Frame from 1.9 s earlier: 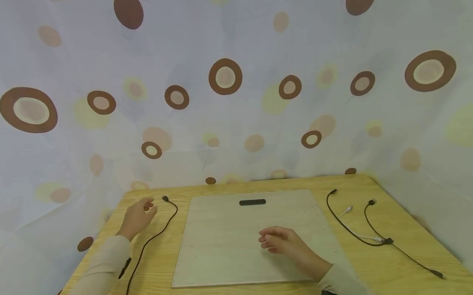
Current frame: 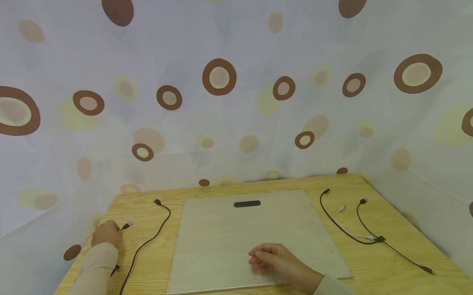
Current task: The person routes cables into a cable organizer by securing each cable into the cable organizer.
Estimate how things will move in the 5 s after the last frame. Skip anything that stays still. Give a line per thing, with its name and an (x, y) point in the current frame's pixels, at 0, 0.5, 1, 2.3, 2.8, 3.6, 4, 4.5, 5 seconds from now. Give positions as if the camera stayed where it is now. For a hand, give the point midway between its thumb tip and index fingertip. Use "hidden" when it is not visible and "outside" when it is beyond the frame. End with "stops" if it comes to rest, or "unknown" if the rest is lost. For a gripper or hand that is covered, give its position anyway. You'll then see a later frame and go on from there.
short black USB cable: (122, 229) (123, 230) (125, 230) (101, 249) (109, 246) hidden hidden (197, 240) (222, 246)
left hand: (130, 228) (132, 227) (130, 227) (121, 212) (125, 205) (144, 197) (162, 200) (182, 202) (201, 204)

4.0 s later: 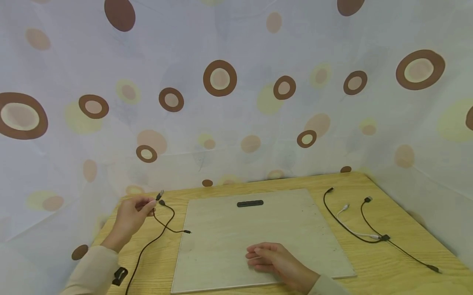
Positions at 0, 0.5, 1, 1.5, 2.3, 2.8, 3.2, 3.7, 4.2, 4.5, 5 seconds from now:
short black USB cable: (160, 222) (184, 228) (204, 230) (214, 231) (217, 233) (221, 239) (224, 243) (234, 238) (242, 225) (246, 222) (248, 217)
left hand: (165, 200) (184, 202) (204, 204) (216, 206) (219, 207) (221, 211) (224, 218) (233, 216) (240, 203) (244, 199) (246, 199)
right hand: (256, 245) (248, 246) (245, 242) (248, 239) (246, 240) (253, 241) (259, 237) (269, 233) (272, 226) stops

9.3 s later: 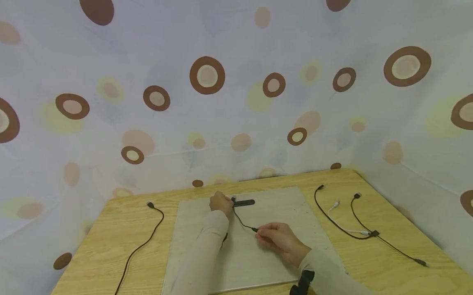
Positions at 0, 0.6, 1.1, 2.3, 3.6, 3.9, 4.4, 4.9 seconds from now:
long black USB cable: (135, 250) (135, 250) (135, 250) (135, 250) (151, 235) (152, 232) stops
left hand: (237, 200) (237, 200) (237, 200) (170, 203) (160, 207) stops
right hand: (263, 226) (266, 231) (265, 232) (261, 239) (263, 242) (264, 242) (268, 242) (268, 244)

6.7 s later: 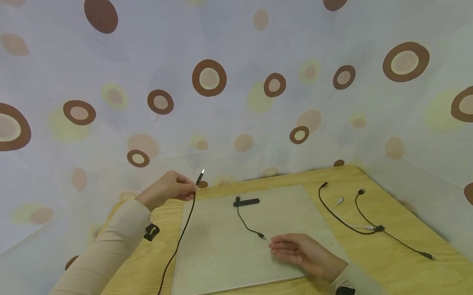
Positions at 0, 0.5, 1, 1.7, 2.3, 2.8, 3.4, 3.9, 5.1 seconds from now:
long black USB cable: (177, 247) (202, 232) (234, 179) (248, 214) (249, 220) (249, 219) (255, 235) (281, 246) (291, 242)
left hand: (205, 188) (208, 158) (194, 106) (203, 169) (206, 177) (208, 178) (218, 179) (240, 188) (246, 199)
right hand: (281, 235) (290, 233) (296, 227) (315, 227) (306, 234) (303, 249) (315, 246) (348, 249) (357, 245)

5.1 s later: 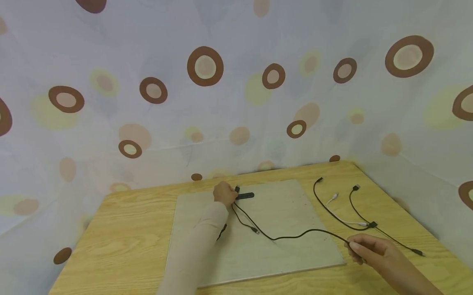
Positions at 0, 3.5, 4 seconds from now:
long black USB cable: (285, 238) (271, 252) (272, 254)
right hand: (351, 243) (336, 245) (337, 245)

